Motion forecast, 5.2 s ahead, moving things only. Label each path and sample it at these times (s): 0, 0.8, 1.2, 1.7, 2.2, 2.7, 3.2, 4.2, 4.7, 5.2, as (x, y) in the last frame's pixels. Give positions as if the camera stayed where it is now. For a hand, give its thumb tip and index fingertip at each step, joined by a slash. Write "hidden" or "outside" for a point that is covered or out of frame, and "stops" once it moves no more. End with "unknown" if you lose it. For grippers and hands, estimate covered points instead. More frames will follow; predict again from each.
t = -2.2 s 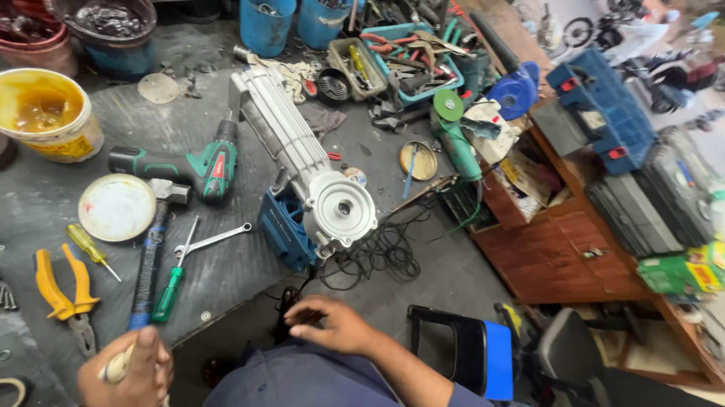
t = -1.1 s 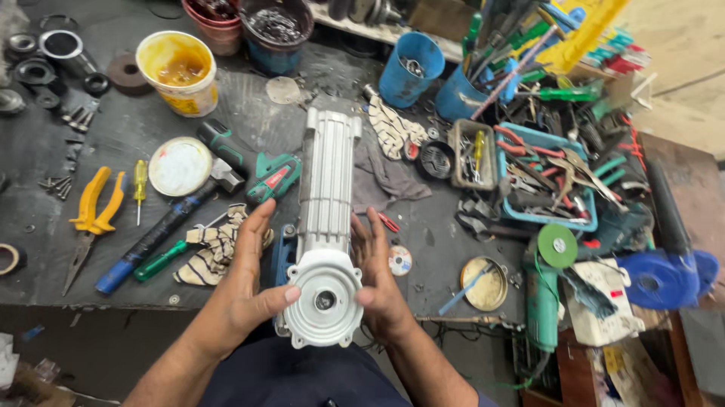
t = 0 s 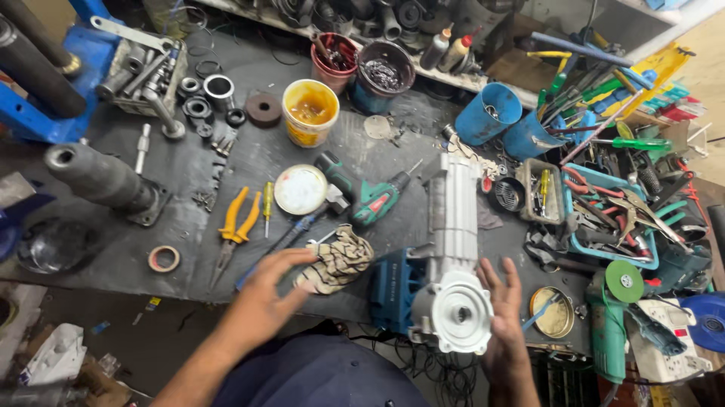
left hand: (310, 287)/(310, 256) (231, 252)/(236, 233) (228, 249)/(234, 233) (207, 228)/(209, 211) (218, 185)/(227, 171) (221, 191)/(217, 190) (229, 191)/(231, 181) (239, 204)/(237, 192) (284, 298)/(296, 302) (224, 173)/(208, 158)
right hand: (498, 319)/(507, 258) (532, 369)/(532, 336) (520, 373)/(520, 340) (517, 375)/(518, 344) outside outside (304, 385)/(314, 369) (308, 374)/(317, 340) (284, 339)/(297, 295) (285, 359)/(294, 326)

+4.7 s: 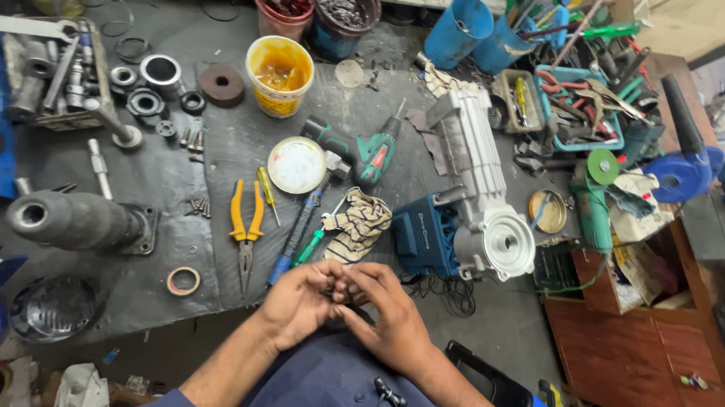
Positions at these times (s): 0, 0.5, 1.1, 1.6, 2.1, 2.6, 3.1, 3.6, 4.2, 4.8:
small dark screw: hidden hidden hidden (558, 284) (531, 261) (531, 264) hidden hidden hidden hidden
small dark screw: (330, 292) hidden hidden hidden hidden hidden hidden hidden (430, 247) (444, 261)
left hand: (324, 275)/(337, 275) (201, 165)/(177, 154) (340, 251)/(333, 244) (518, 302)/(533, 273) (502, 290)/(503, 271) (517, 284)/(508, 276) (511, 287)/(508, 275) (510, 286)/(510, 273) (406, 237)/(415, 211) (445, 268)/(431, 226)
right hand: (342, 313)/(344, 269) (353, 331)/(355, 299) (498, 349)/(507, 336) (558, 294)/(571, 280) (537, 268)/(548, 259) (551, 264)/(552, 264) (568, 275)/(550, 267) (557, 271)/(548, 265) (548, 265)/(554, 239) (510, 291)/(510, 281)

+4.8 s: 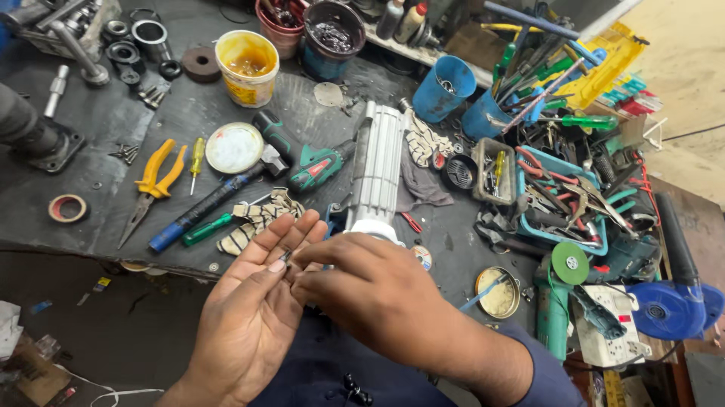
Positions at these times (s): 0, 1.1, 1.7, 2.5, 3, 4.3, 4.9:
small dark screw: (290, 262) (406, 264) (404, 247) stops
small dark screw: (283, 259) (337, 235) (355, 237) (345, 243) (340, 240) (355, 235) (339, 241)
left hand: (275, 264)/(289, 220) (321, 246)/(318, 225) (341, 260)/(344, 238) (331, 257)/(334, 236) (325, 256)/(330, 232) (337, 256)/(343, 238) (319, 267)/(332, 242)
right hand: (320, 305)/(312, 285) (412, 275)/(416, 259) (411, 259)/(413, 244) (411, 264)/(414, 244) (410, 265)/(410, 244) (416, 264)/(412, 250) (407, 263)/(407, 250)

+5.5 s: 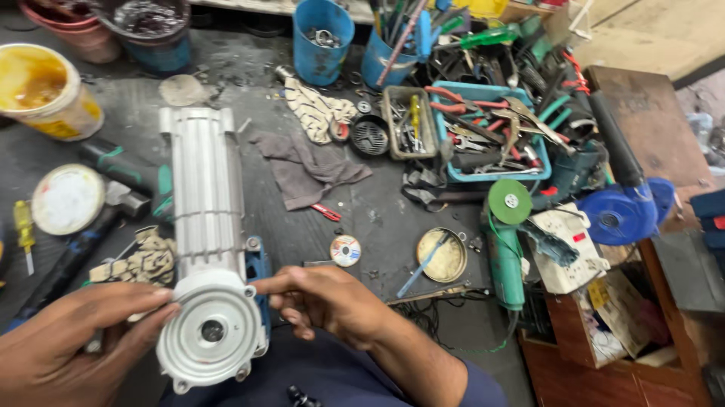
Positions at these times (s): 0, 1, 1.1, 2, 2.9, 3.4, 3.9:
left hand: (166, 319)/(159, 293) (183, 305)/(155, 287) (178, 305)/(158, 294) outside/(141, 401) outside/(157, 406) outside/(168, 406) outside/(162, 401)
right hand: (296, 265)/(255, 289) (322, 259)/(268, 287) (318, 266)/(268, 286) (267, 374)/(237, 369) (256, 395)/(274, 350) (268, 384)/(282, 345) (261, 386)/(278, 319)

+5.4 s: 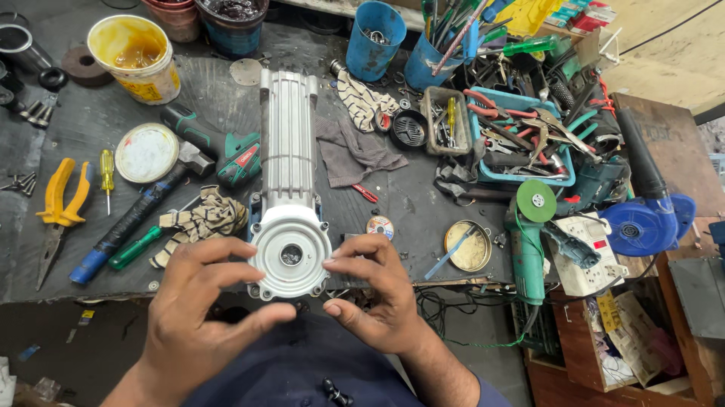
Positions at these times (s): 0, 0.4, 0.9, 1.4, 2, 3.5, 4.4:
blue T-handle hex key: hidden hidden hidden hidden (474, 37) (384, 188) (387, 217)
left hand: (287, 311)/(257, 273) (284, 311)/(269, 274) (279, 317)/(270, 278) (270, 322)/(276, 283) (253, 305)/(265, 276) (343, 233)/(352, 215) (331, 234)/(336, 225)
right hand: (327, 311)/(331, 266) (315, 300)/(307, 280) (306, 303)/(309, 284) (420, 215)/(432, 209) (488, 47)/(484, 30) (358, 192)/(363, 143) (345, 181)/(358, 203)

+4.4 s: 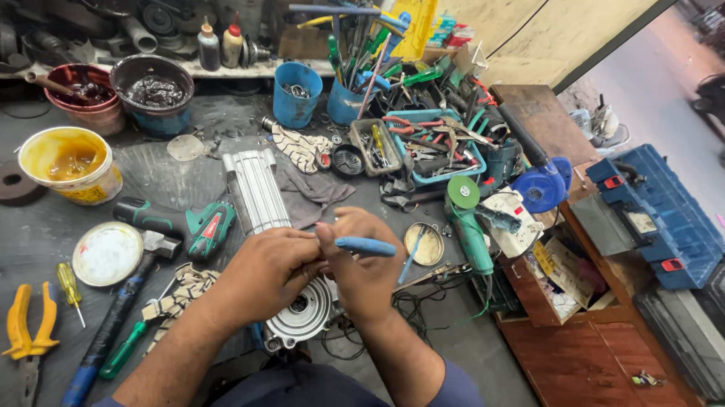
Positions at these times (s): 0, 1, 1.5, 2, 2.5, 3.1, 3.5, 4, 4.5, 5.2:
blue T-handle hex key: (360, 246) (349, 241) (347, 251) (346, 256) (346, 259) (342, 254) (337, 231) (311, 260) (323, 248) (308, 242)
left hand: (319, 273)/(321, 264) (315, 279)/(317, 269) (361, 306)/(361, 258) (347, 265)/(355, 259) (359, 277)/(384, 235) (369, 271)/(383, 248) (335, 242)/(341, 217) (300, 300)/(275, 270) (347, 230)/(359, 193) (340, 242)/(340, 206)
right hand: (323, 230)/(337, 243) (398, 216)/(355, 272) (321, 266)/(315, 254) (321, 277)/(317, 256) (323, 278)/(320, 259) (318, 281)/(317, 256) (313, 290)/(308, 275) (314, 296)/(306, 272) (313, 301)/(301, 252) (304, 300)/(297, 267)

